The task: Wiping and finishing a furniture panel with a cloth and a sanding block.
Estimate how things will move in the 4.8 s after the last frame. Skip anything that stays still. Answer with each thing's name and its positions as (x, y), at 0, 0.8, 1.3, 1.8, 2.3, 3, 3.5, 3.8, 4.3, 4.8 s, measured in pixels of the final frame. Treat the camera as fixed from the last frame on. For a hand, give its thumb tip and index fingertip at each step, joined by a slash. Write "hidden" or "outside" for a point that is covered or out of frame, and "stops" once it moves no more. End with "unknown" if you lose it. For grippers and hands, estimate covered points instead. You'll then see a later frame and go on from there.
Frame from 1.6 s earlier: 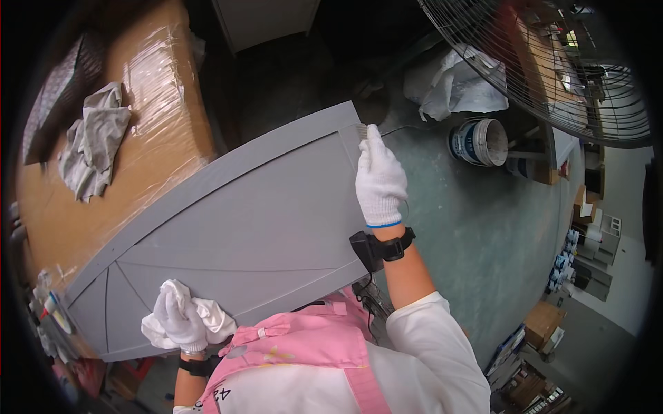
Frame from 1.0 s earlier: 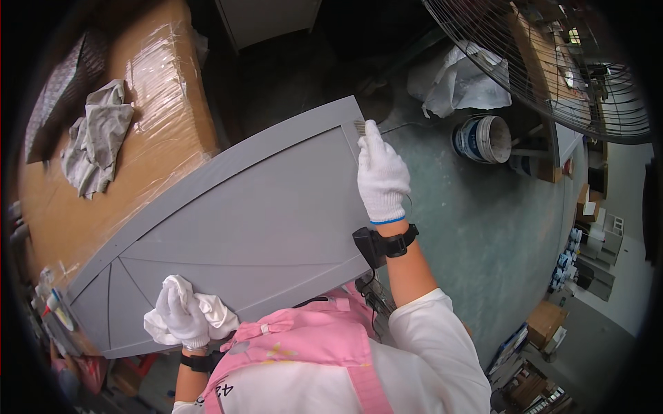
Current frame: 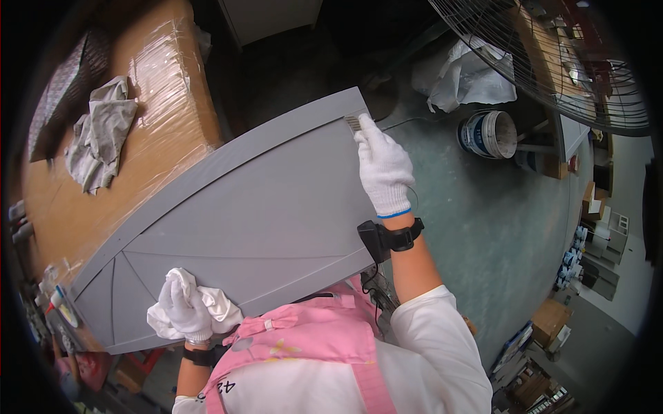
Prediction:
thin metal scraper blade: (354, 123) (372, 116) (370, 117) (370, 116) (376, 115) (423, 81) (424, 205) (462, 196) (449, 199) (326, 210)
left hand: (187, 294)/(174, 278) (186, 292)/(174, 279) (187, 294)/(174, 279) (186, 293)/(175, 279) (187, 291)/(176, 277) (186, 288)/(174, 276) (182, 283)/(170, 269) (183, 280)/(171, 265) (181, 279)/(169, 266) (194, 282)/(178, 271)
right hand: (361, 139)/(367, 114) (375, 133)/(385, 115) (370, 134)/(380, 115) (368, 133)/(379, 113) (382, 125)/(380, 118) (427, 96)/(415, 93) (427, 210)/(421, 204) (463, 203)/(457, 198) (451, 205)/(444, 200) (338, 217)/(328, 208)

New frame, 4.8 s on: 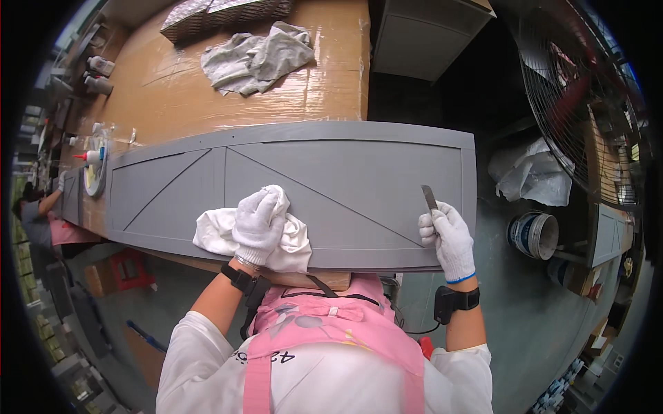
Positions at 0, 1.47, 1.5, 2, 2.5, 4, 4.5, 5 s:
thin metal scraper blade: (431, 202) (228, 104) stops
white wiping cloth: (254, 232) (364, 182) (380, 186) (488, 264) (447, 218) (473, 236) (544, 256) (406, 203)
left hand: (277, 214)/(275, 194) (243, 230)/(237, 200) (245, 232)/(240, 204) (238, 229)/(235, 205) (239, 229)/(236, 206) (239, 229)/(237, 208) stops
right hand: (435, 212)/(428, 205) (411, 232)/(408, 220) (431, 238)/(428, 230) (529, 253)/(532, 227) (454, 235)/(480, 223) (487, 235)/(483, 215) (614, 296)/(628, 253) (393, 203)/(429, 179)

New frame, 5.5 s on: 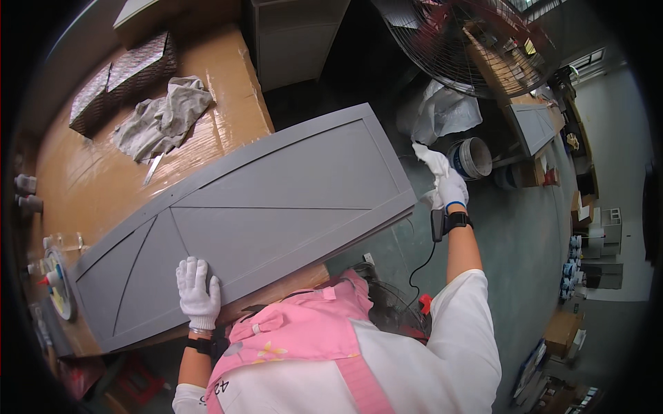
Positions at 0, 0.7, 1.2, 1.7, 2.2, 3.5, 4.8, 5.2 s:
white wiping cloth: (433, 171) (318, 144) (304, 166) (316, 170) (406, 102) (177, 319) (205, 247) (201, 248)
clear plastic bottle with white cap: (65, 242) (65, 242) (65, 242) (65, 242) (65, 242) (65, 242) (61, 252) (81, 322)
left hand: (211, 280)/(201, 263) (210, 286)/(200, 269) (208, 287)/(200, 270) (210, 285)/(201, 267) (212, 284)/(202, 267) (150, 336)/(134, 329) (69, 246)/(58, 237) (91, 328)/(76, 310)
right hand: (443, 173)/(445, 172) (328, 152)/(324, 136) (302, 181)/(292, 170) (318, 187)/(306, 177) (428, 98)/(415, 95) (191, 315)/(176, 313) (207, 263)/(191, 238) (200, 260)/(188, 234)

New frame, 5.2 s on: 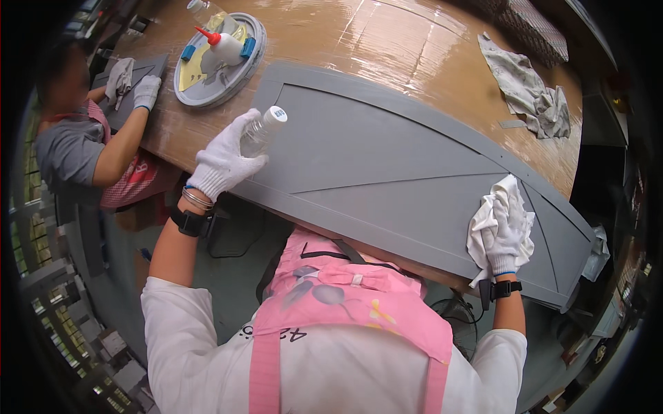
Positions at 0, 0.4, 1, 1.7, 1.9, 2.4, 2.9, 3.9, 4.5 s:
white wiping cloth: (499, 225) (500, 225) (499, 226) (499, 226) (500, 224) (500, 227) (498, 229) (412, 165) (349, 161)
clear plastic bottle with white cap: (257, 136) (256, 169) (331, 142) (276, 123) (257, 122) (315, 30) (352, 20) stops
left hand: (262, 155)/(255, 113) (256, 169)/(269, 140) (329, 139)/(348, 116) (274, 121)/(291, 99) (260, 123)/(272, 94) (332, 48)/(314, 7) (364, 27)/outside (254, 151)/(240, 138) (257, 151)/(242, 138)
right hand: (483, 226)/(498, 202) (484, 224)/(498, 199) (481, 227)/(495, 201) (480, 228)/(495, 202) (480, 227)/(494, 203) (480, 230)/(494, 205) (479, 232)/(492, 208) (398, 161)/(391, 128) (314, 166)/(306, 160)

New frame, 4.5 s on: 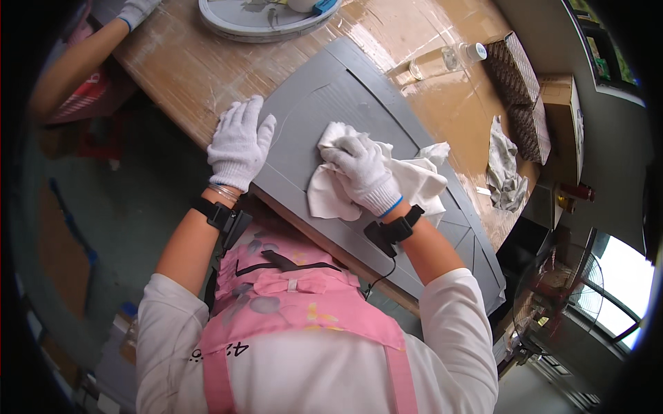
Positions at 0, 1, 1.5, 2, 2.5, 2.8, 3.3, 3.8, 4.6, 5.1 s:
white wiping cloth: (373, 179) (414, 165) (389, 161) (400, 161) (409, 163) (372, 113) (438, 192) (456, 238) (418, 232) (377, 217)
left hand: (268, 120)/(256, 97) (266, 126)/(254, 102) (268, 129)/(253, 105) (266, 130)/(254, 106) (267, 129)/(253, 105) (260, 129)/(248, 105) (250, 120)/(241, 100) (245, 113)/(236, 95) (246, 114)/(237, 95) (261, 119)/(252, 99)
right hand: (331, 167)/(326, 157) (393, 122)/(398, 109) (403, 118)/(409, 111) (407, 123)/(409, 113) (413, 134)/(419, 126) (325, 47)/(330, 41) (418, 139)/(424, 139) (476, 215)/(479, 215) (411, 205)/(415, 197) (343, 200)/(343, 191)

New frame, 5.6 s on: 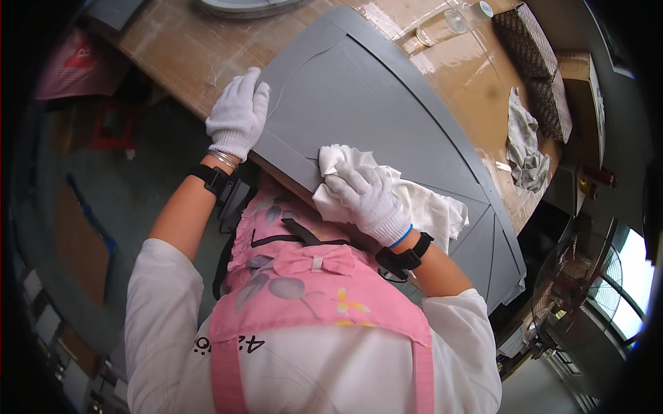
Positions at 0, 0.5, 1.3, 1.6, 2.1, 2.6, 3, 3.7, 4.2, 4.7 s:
white wiping cloth: (381, 191) (380, 199) (355, 182) (380, 194) (334, 197) (334, 196) (418, 208) (410, 193) (414, 176) (374, 138)
left hand: (264, 87)/(255, 70) (265, 87)/(253, 72) (263, 88)/(254, 72) (265, 90)/(254, 73) (262, 90)/(255, 73) (253, 88)/(250, 72) (245, 87)/(243, 71) (244, 83)/(241, 69) (248, 87)/(243, 71) (254, 91)/(249, 73)
right hand: (345, 200)/(335, 181) (343, 203)/(334, 179) (347, 152)/(336, 136) (379, 160)/(370, 141) (340, 170)/(318, 154) (307, 170)/(293, 156) (444, 174)/(449, 167) (403, 166)/(403, 162) (411, 140)/(412, 123) (346, 71)/(342, 59)

